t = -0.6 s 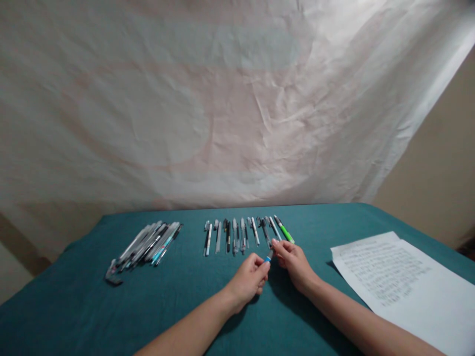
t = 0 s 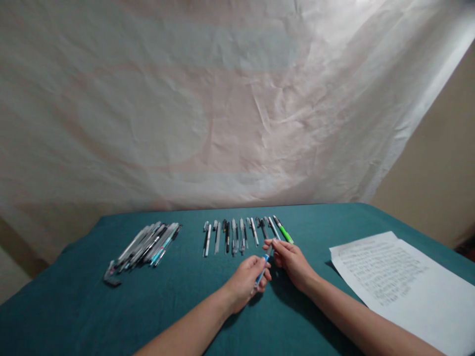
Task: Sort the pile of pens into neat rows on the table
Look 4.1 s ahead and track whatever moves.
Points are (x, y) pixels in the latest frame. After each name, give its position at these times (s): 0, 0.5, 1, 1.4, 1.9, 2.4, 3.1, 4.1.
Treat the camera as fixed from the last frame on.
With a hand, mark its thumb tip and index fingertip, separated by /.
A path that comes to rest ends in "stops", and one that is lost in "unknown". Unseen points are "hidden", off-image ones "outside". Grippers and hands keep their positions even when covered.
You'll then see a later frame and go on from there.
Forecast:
silver and black pen tip section: (270, 251) (271, 254) (271, 255) (270, 252) (271, 248) (271, 249) (271, 250) (288, 212)
right hand: (275, 241)/(266, 244) (276, 242)/(275, 252) (274, 242)/(274, 250) (275, 240)/(268, 245) (276, 239)/(269, 243) (275, 240)/(270, 243) (275, 241)/(273, 247) (288, 208)/(285, 207)

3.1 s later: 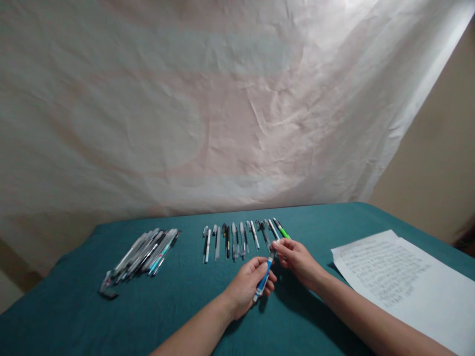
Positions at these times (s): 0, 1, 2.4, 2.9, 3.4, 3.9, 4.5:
silver and black pen tip section: (272, 254) (288, 214) (279, 221) (283, 222) stops
right hand: (276, 245)/(274, 251) (288, 210)/(285, 209) (276, 219)/(278, 224) (273, 247)/(270, 250) (289, 224)/(290, 227) (288, 220)/(289, 225) (274, 247)/(273, 252)

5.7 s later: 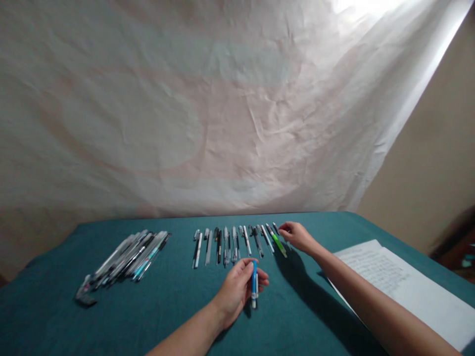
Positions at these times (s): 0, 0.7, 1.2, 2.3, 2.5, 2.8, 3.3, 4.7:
blue grip pen: (255, 283) (258, 254) (285, 240) (287, 244) stops
clear pen with dark grip: hidden hidden hidden hidden hidden hidden (159, 240) (203, 318)
dark pen cap: hidden hidden hidden hidden hidden hidden (167, 238) (222, 279)
left hand: (252, 263)/(257, 263) (245, 258)/(247, 252) (249, 262)/(250, 255) (237, 248)/(240, 245) (229, 246)/(230, 241) (170, 245)/(170, 244) (166, 247)/(165, 247) (217, 284)/(224, 291)
right hand: (279, 233)/(279, 235) (264, 261)/(267, 266) (288, 242)/(290, 248) (256, 291)/(260, 296) (252, 301)/(256, 306) (251, 303)/(256, 309) (252, 304)/(256, 310) (225, 267)/(223, 275)

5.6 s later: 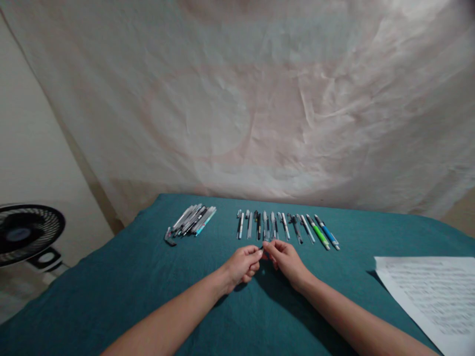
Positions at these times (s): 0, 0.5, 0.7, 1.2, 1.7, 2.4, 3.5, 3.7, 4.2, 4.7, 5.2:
clear pen with dark grip: (260, 254) (260, 252) (259, 257) (247, 249) (244, 247) (217, 238) (239, 270) (240, 276) stops
dark pen cap: (265, 246) (264, 246) (266, 241) (263, 252) (260, 250) (224, 246) stops
left hand: (263, 250)/(264, 258) (263, 252)/(268, 258) (267, 259)/(268, 263) (259, 250)/(258, 252) (256, 254)/(256, 252) (227, 246)/(225, 248) (250, 244)/(259, 254) (254, 249)/(261, 259) (255, 251)/(257, 260) (254, 250)/(261, 258) (253, 250)/(261, 258)
right hand: (267, 243)/(270, 255) (270, 241)/(269, 251) (275, 238)/(271, 247) (269, 249)/(269, 260) (267, 252)/(266, 262) (259, 263)/(262, 273) (260, 246)/(256, 252) (256, 240)/(257, 251) stops

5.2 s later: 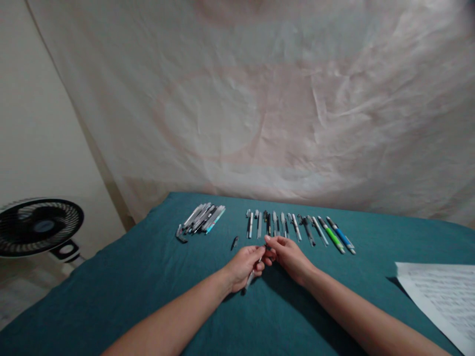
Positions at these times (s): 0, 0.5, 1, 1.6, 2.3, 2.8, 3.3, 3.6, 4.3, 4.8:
clear pen with dark grip: (254, 270) (253, 272) (254, 271) (230, 231) (226, 233) (239, 245) (258, 232) (236, 267) (228, 274) (228, 274)
black and white pen refill: hidden hidden hidden hidden hidden hidden (221, 239) (218, 244) (234, 254) (241, 260)
left hand: (266, 247)/(273, 256) (267, 247)/(274, 256) (268, 251)/(267, 254) (236, 216)/(238, 216) (234, 216)/(236, 216) (251, 230)/(251, 234) (239, 231)/(239, 234) (238, 230)/(238, 232) (245, 232)/(242, 238) (239, 230)/(238, 233)
right hand: (270, 239)/(267, 248) (271, 240)/(267, 248) (275, 236)/(270, 234) (245, 255)/(245, 254) (237, 242)/(238, 244) (254, 220)/(249, 222) (267, 210)/(267, 215) (239, 237)/(241, 243) (240, 237)/(243, 242) (239, 255)/(244, 250)

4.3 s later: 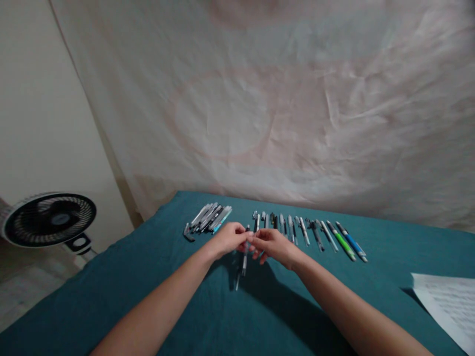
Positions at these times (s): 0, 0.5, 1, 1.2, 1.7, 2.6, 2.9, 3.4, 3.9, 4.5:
black and white pen refill: (246, 255) (251, 262) (242, 271) stops
light turquoise pen: (222, 221) (222, 221) (222, 221) (222, 221) (224, 216) (269, 222) (270, 223) (271, 230) stops
left hand: (255, 234)/(251, 239) (247, 231)/(246, 234) (244, 241)/(246, 239) (238, 234)/(239, 231) (222, 226)/(222, 225) (259, 233)/(262, 236) (263, 235)/(265, 246) (264, 237)/(270, 244) stops
right hand: (250, 238)/(252, 244) (247, 256)/(252, 251) (248, 258)/(249, 259) (248, 257)/(248, 258) (250, 250)/(251, 253) (279, 211)/(278, 215) (279, 211)/(280, 216) (280, 212)/(278, 213) stops

